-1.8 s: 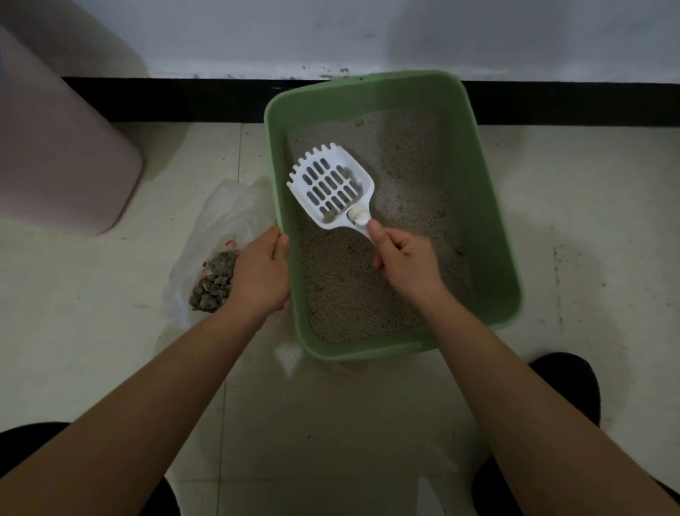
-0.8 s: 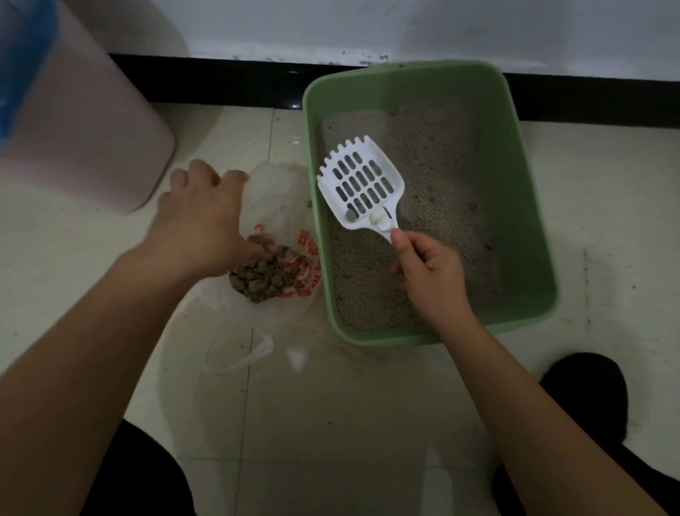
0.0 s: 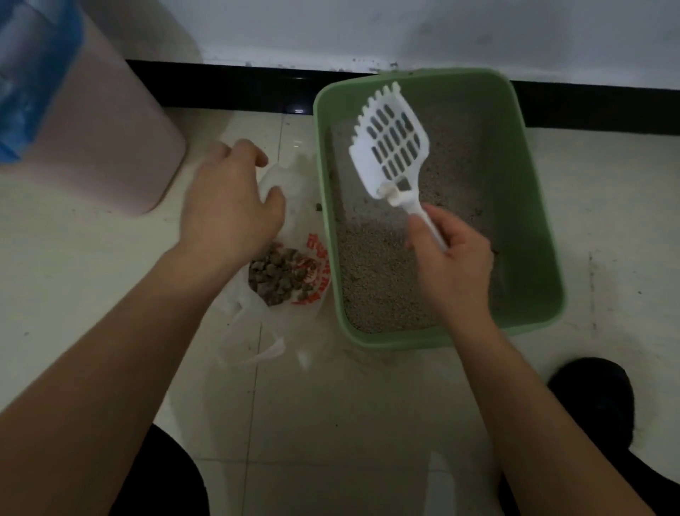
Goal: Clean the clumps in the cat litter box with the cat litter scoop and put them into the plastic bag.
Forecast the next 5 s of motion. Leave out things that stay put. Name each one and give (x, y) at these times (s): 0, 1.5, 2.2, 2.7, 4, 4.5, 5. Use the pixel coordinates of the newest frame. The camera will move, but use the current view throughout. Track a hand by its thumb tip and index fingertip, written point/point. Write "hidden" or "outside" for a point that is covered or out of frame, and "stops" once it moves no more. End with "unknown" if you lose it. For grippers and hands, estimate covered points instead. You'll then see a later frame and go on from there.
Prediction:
white slotted litter scoop: (395, 160) (515, 193) (463, 221) (474, 193) (435, 105) (404, 200) (409, 208)
translucent plastic bag with red print: (278, 261) (266, 241) stops
grey litter clumps: hidden hidden hidden (400, 170) (400, 170) (401, 189) (402, 209)
left hand: (278, 181)/(261, 151) (329, 222)/(323, 249) (334, 215)/(324, 245) (334, 217)/(324, 242) stops
right hand: (416, 216)/(408, 206) (535, 182)/(561, 178) (499, 205)/(510, 222) (507, 174)/(521, 189) (466, 88)/(464, 51) (406, 201)/(403, 185) (426, 194)/(426, 200)

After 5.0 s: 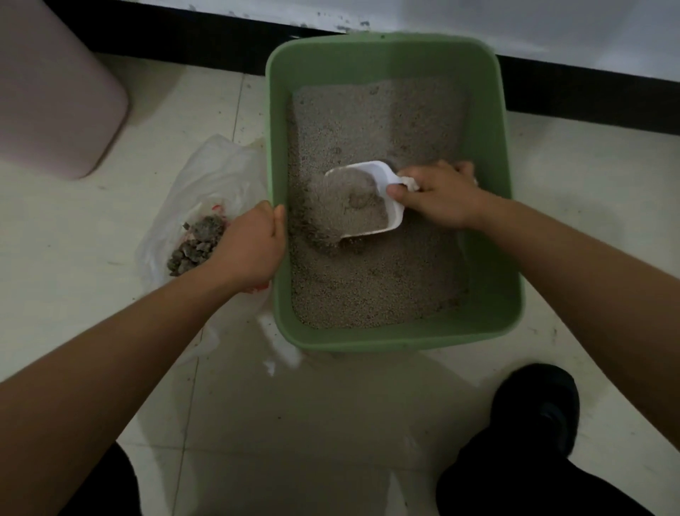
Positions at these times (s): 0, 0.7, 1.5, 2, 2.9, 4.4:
white slotted litter scoop: (372, 196) (379, 176) (348, 178) (273, 192) (363, 161) (346, 195)
translucent plastic bag with red print: (200, 226) (200, 226) (216, 254) (208, 240) (224, 266) (203, 226)
grey litter clumps: (361, 198) (377, 170) (350, 170) (265, 189) hidden hidden
left hand: (283, 202)/(274, 225) (281, 201)/(274, 225) (227, 180)/(213, 129) (147, 191)/(150, 144) (239, 182)/(231, 173) (276, 247)/(258, 270)
right hand: (390, 183)/(392, 188) (406, 174)/(420, 188) (369, 171)/(391, 178) (277, 179)/(313, 176) (382, 148)/(410, 129) (358, 202)/(360, 177)

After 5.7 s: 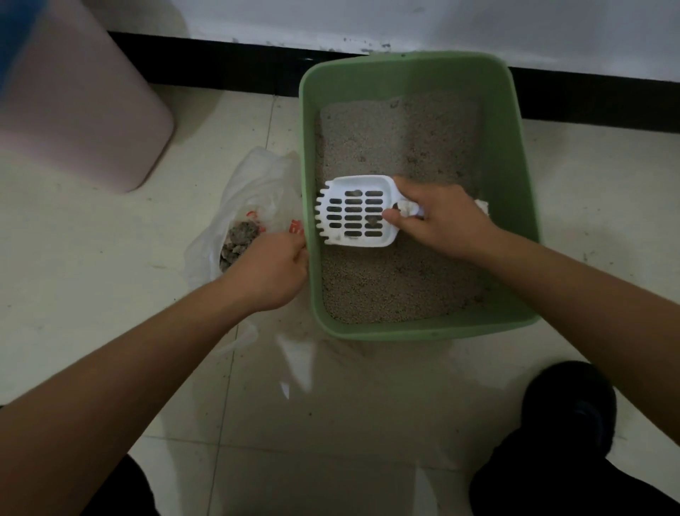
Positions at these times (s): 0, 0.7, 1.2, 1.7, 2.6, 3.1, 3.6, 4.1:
white slotted litter scoop: (370, 211) (365, 194) (326, 192) (250, 227) (472, 105) (447, 176) (421, 158) (462, 108)
translucent plastic bag with red print: (244, 226) (256, 239) (245, 236) (248, 244) (246, 234) stops
left hand: (302, 248)/(303, 269) (209, 220)/(204, 183) (184, 213)/(186, 189) (187, 217)/(188, 192) (335, 210)/(292, 165) (332, 234)/(297, 188) (319, 234)/(296, 186) (314, 240)/(297, 187)
right hand: (386, 210)/(382, 180) (382, 198)/(374, 163) (351, 191)/(336, 167) (303, 236)/(262, 214) (501, 107)/(509, 99) (478, 193)/(475, 213) (435, 165)/(431, 190) (475, 92)/(515, 99)

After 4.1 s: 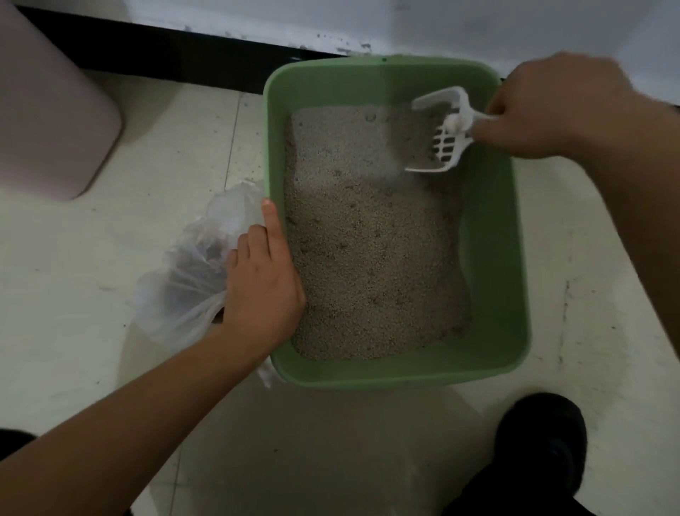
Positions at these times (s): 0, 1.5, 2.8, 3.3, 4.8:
white slotted litter scoop: (448, 128) (414, 143) (344, 226) (335, 224) (335, 151)
right hand: (463, 113)/(506, 121) (423, 140)/(454, 129) (363, 228)/(388, 221) (328, 230)/(338, 258) (364, 171)/(364, 176)

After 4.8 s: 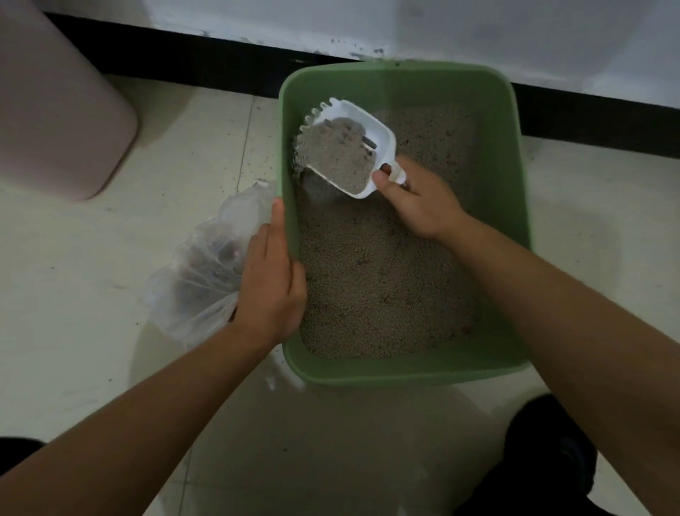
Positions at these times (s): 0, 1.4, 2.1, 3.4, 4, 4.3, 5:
white slotted litter scoop: (348, 152) (362, 179) (227, 238) (338, 142) (321, 157) (338, 182) (342, 217)
left hand: (296, 257)/(276, 199) (165, 255)/(151, 169) (130, 223)/(92, 165) (294, 282)/(274, 282) (289, 284)/(280, 292) (293, 287)/(280, 292) (228, 259)/(201, 181)
right hand: (377, 171)/(376, 177) (378, 205)/(388, 215) (317, 262)/(284, 215) (345, 188)/(339, 172) (322, 205)/(312, 190) (344, 229)/(330, 212) (357, 263)/(340, 242)

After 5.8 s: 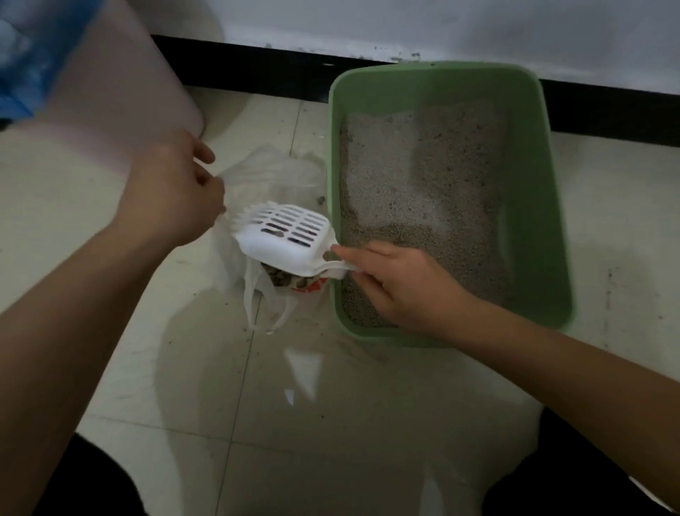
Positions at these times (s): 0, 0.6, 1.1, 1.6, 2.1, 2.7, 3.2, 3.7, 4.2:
white slotted litter scoop: (292, 240) (450, 267) (418, 262) (393, 181) (426, 202) (430, 220) (423, 221) (461, 224) (434, 205)
left hand: (218, 175)/(212, 158) (350, 221)/(320, 196) (336, 222)/(318, 191) (335, 223)/(318, 193) (334, 220)/(319, 195) (330, 220)/(317, 195) (331, 220)/(317, 195) (331, 220)/(317, 194) (266, 254)/(230, 176)
right hand: (355, 270)/(334, 242) (495, 291)/(504, 302) (432, 286)/(434, 287) (395, 196)/(401, 207) (434, 249)/(448, 260) (441, 276)/(454, 284) (440, 272)/(454, 283) (478, 280)/(491, 290) (429, 271)/(447, 282)

